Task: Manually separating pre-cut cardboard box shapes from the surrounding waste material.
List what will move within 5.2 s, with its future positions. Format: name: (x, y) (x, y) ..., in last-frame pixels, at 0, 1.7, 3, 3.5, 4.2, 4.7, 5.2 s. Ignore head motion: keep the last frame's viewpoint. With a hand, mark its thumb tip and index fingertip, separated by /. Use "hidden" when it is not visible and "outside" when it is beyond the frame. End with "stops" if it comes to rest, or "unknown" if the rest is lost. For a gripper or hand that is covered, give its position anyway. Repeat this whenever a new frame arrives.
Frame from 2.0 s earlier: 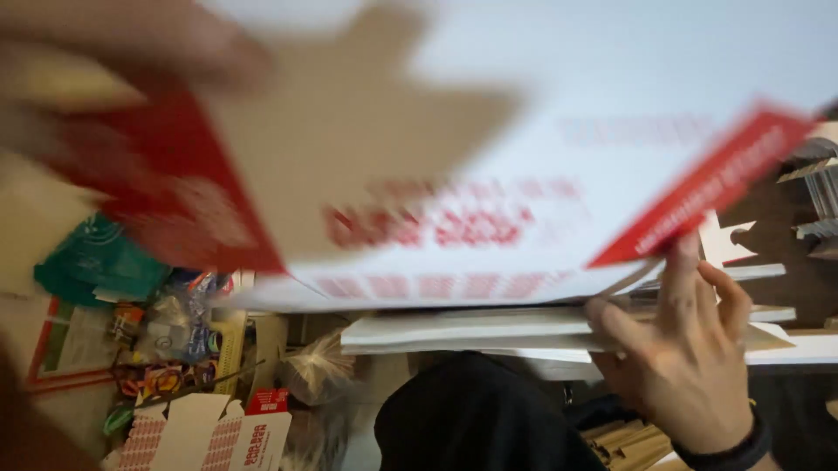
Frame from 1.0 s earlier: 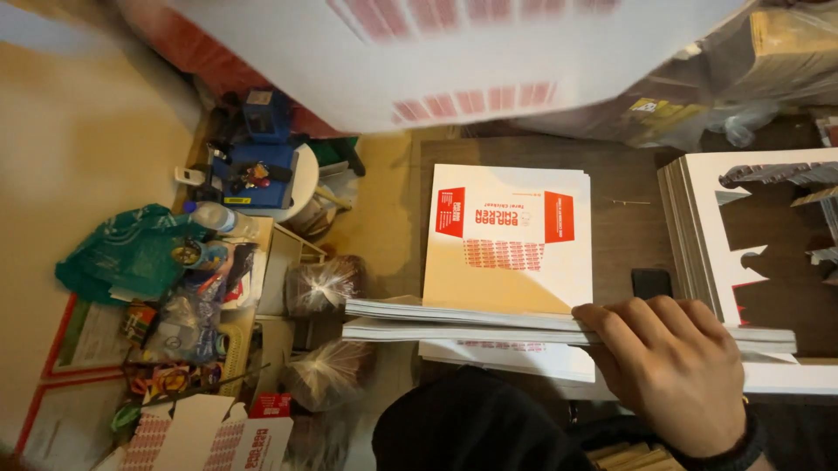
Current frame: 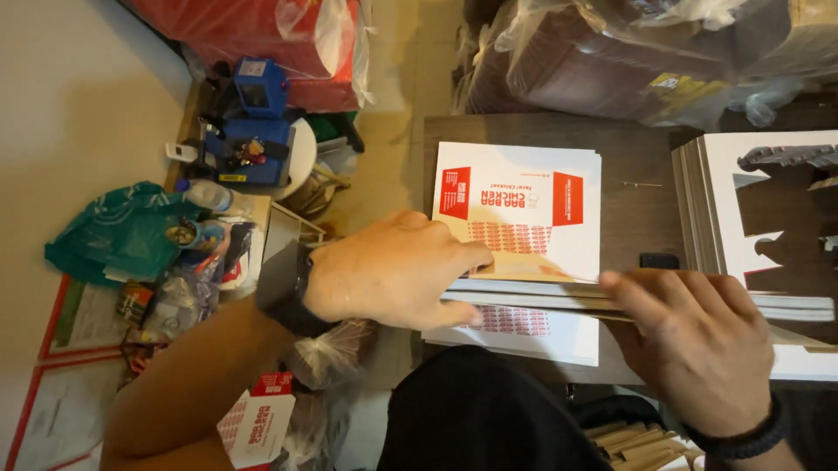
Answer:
stack of printed die-cut cardboard sheets: (596, 298) (582, 293) (535, 345) (549, 341) (518, 349) (512, 349) (524, 231)
single printed cardboard sheet: hidden (623, 257) (564, 392) (697, 344) outside (776, 296) (776, 296)
left hand: (474, 322)/(470, 274) (418, 295)/(409, 271) (410, 295)/(421, 291) (413, 300)/(420, 298) (406, 302)/(419, 296) (391, 320)/(411, 300) (433, 270)/(415, 259)
right hand: (623, 295)/(607, 271) (714, 345)/(771, 257) (679, 361)/(653, 336) unknown

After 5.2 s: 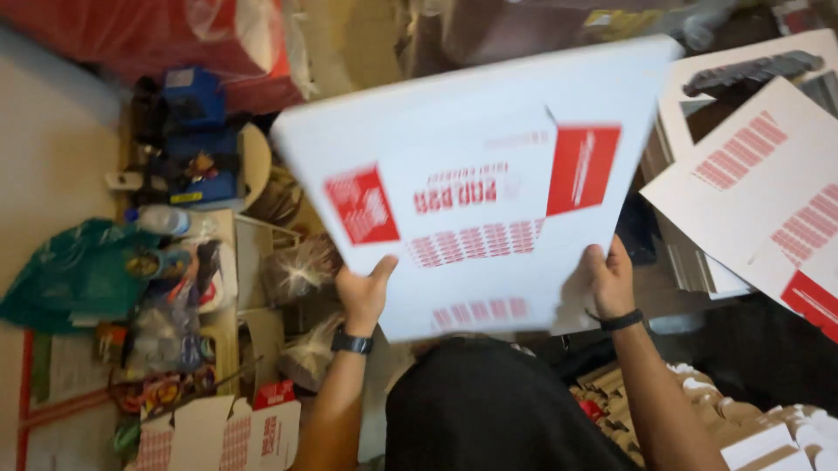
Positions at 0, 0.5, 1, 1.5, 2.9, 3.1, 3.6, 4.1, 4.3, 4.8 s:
stack of printed die-cut cardboard sheets: (482, 203) (482, 250) (473, 255) (460, 240) stops
left hand: (399, 258)/(380, 251) (424, 248)/(409, 246) (379, 242)/(362, 237) (409, 323)/(400, 324) (418, 321)/(394, 327) (419, 317)/(396, 321) (423, 324)/(398, 322) (426, 338)/(406, 333) (424, 326)/(402, 327) (434, 348)/(420, 340)
right hand: (590, 242)/(584, 242) (558, 253)/(568, 263) (539, 284)/(558, 291) (533, 302)/(551, 284) (428, 325)/(414, 273) (432, 324)/(416, 272) (437, 328)/(415, 272) (437, 316)/(415, 272) (436, 323)/(415, 271) (449, 322)/(431, 273)

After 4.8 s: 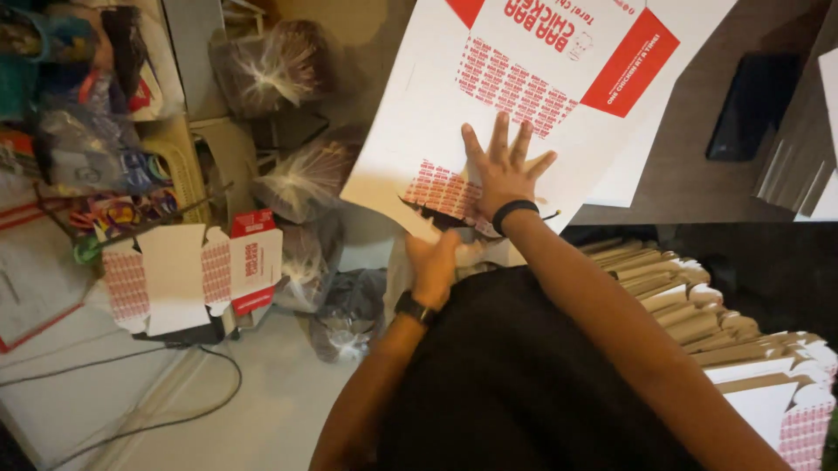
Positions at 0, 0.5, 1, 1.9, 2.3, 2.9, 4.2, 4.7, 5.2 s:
stack of printed die-cut cardboard sheets: (521, 89) (515, 105) (508, 100) (513, 94) (512, 96) (511, 99) (512, 103) (526, 100) (524, 97)
left hand: (458, 233)/(438, 215) (451, 209)/(424, 199) (511, 234)/(565, 178) (518, 234)/(571, 171) (508, 227)/(569, 171) (562, 203)/(548, 110) (570, 200)/(546, 104) (566, 198)/(541, 105) (491, 220)/(545, 168)
right hand: (478, 198)/(468, 131) (564, 205)/(587, 188) (545, 255)/(515, 237) (530, 255)/(524, 257) (510, 238)/(512, 257) (546, 210)/(557, 209) (552, 205)/(570, 199) (544, 230)/(544, 232) (523, 228)/(518, 242)

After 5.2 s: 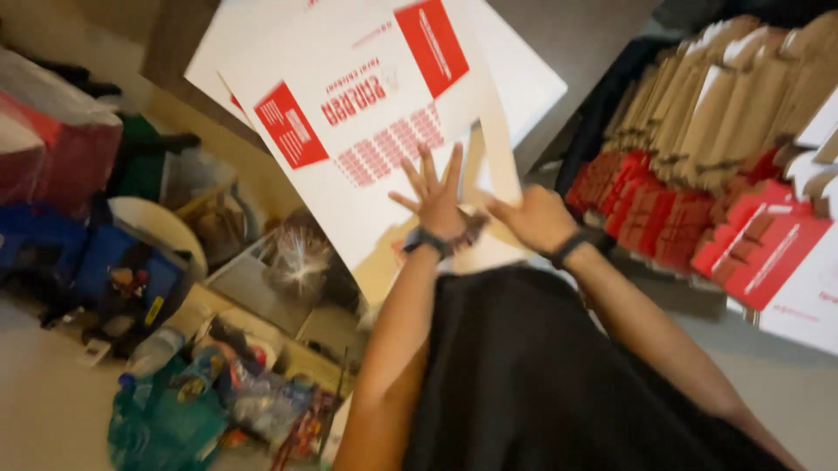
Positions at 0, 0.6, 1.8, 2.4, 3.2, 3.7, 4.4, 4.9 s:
stack of printed die-cut cardboard sheets: (390, 141) (394, 158) (407, 145) (395, 153) (393, 147) (392, 150) (386, 162) (376, 188)
left hand: (472, 224)/(457, 158) (350, 244)/(344, 244) (372, 247)/(362, 256) (414, 263)/(403, 279) (418, 282)/(401, 300) (404, 274)/(395, 280) (389, 296)/(394, 298) (362, 309)/(369, 304)
right hand: (487, 212)/(507, 215) (424, 234)/(422, 228) (380, 243)/(395, 235) (391, 301)/(421, 281) (391, 288)/(413, 277) (379, 301)/(405, 280) (389, 292)/(406, 282) (470, 292)/(456, 258)

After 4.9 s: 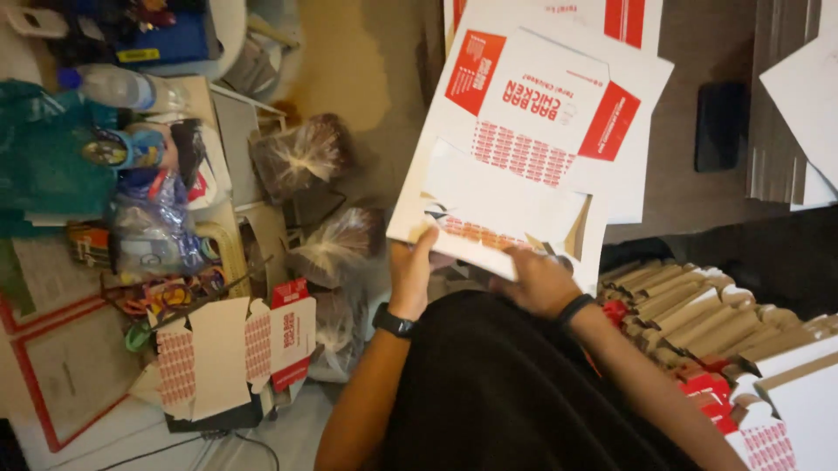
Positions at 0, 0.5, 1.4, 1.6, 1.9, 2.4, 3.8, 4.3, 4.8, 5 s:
stack of printed die-cut cardboard sheets: (524, 150) (526, 156) (536, 155) (529, 158) (530, 159) (529, 157) (515, 143) (666, 139) (595, 143) (572, 149)
left hand: (434, 222)/(424, 226) (420, 232)/(413, 234) (424, 223)/(421, 230) (426, 228)/(422, 233) (428, 231)/(423, 235) (431, 223)/(423, 228) (429, 248)/(427, 252) (480, 292)/(463, 210) (461, 214)/(462, 218) (465, 201)/(450, 224)
right hand: (495, 287)/(502, 255) (492, 285)/(493, 258) (571, 247)/(585, 252) (555, 249)/(596, 242) (542, 264)/(607, 238) (556, 261)/(572, 241) (528, 223)/(534, 212) unknown

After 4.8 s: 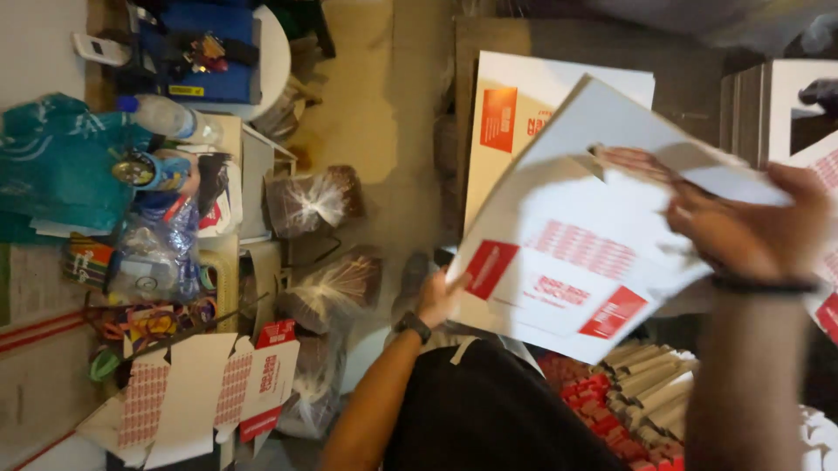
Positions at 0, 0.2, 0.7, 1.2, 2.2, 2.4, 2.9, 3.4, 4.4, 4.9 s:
stack of printed die-cut cardboard sheets: (596, 229) (570, 230) (577, 209) (577, 215) (563, 213) (572, 213) (561, 216) (546, 216) (538, 218) (565, 211)
left hand: (468, 275)/(464, 279) (470, 264)/(451, 283) (475, 260)/(448, 276) (473, 274)/(455, 286) (501, 267)/(476, 272) (476, 270)/(451, 275) (466, 243)/(458, 206) (554, 330)/(599, 267) (553, 299)/(576, 235) (568, 298)/(586, 231)
right hand: (764, 169)/(686, 160) (648, 179)/(631, 175) (479, 281)/(496, 297) (478, 277)/(499, 293) (472, 268)/(471, 272) (466, 280)/(472, 285) (575, 347)/(565, 355) (554, 340)/(532, 361) (575, 282)/(571, 293) (645, 263)/(614, 273)

